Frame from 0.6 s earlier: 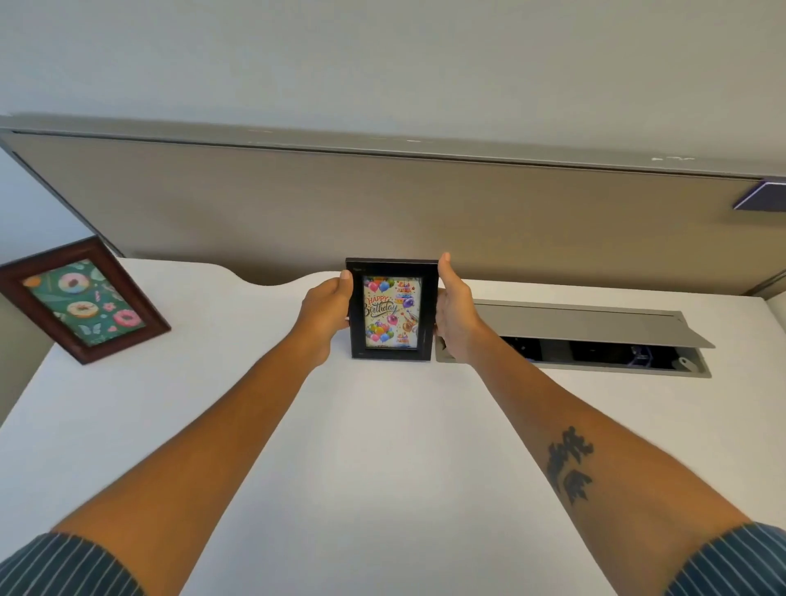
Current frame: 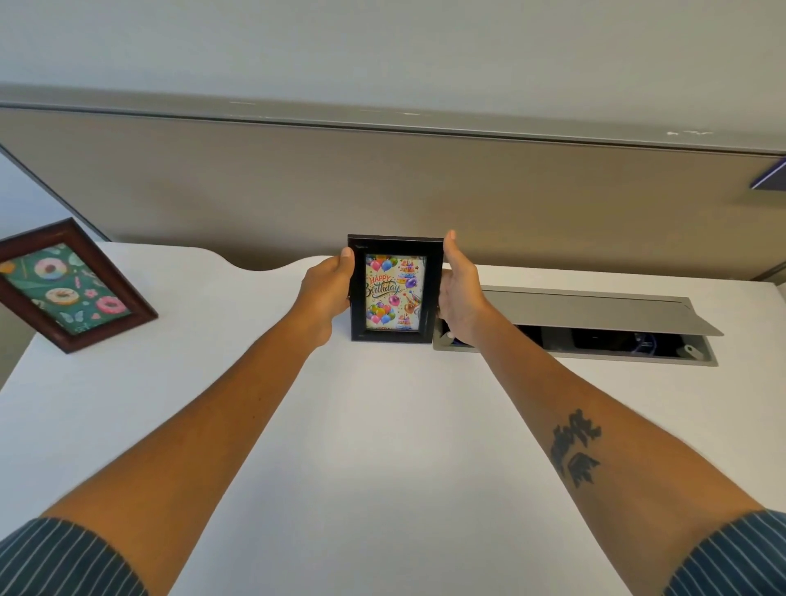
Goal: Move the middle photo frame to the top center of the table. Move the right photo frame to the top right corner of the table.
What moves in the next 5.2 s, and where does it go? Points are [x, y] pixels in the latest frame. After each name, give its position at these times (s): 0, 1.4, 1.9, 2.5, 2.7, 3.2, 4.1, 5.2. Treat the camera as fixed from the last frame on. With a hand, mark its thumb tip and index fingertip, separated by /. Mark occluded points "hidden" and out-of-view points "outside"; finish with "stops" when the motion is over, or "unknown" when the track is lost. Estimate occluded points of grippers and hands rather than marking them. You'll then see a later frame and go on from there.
left hand: [349, 252]/[353, 263] [447, 539]/[393, 435] outside/[552, 561] outside/[704, 588] outside/[762, 586] outside outside outside
right hand: [446, 235]/[410, 260] [534, 533]/[567, 473] outside outside outside outside outside outside

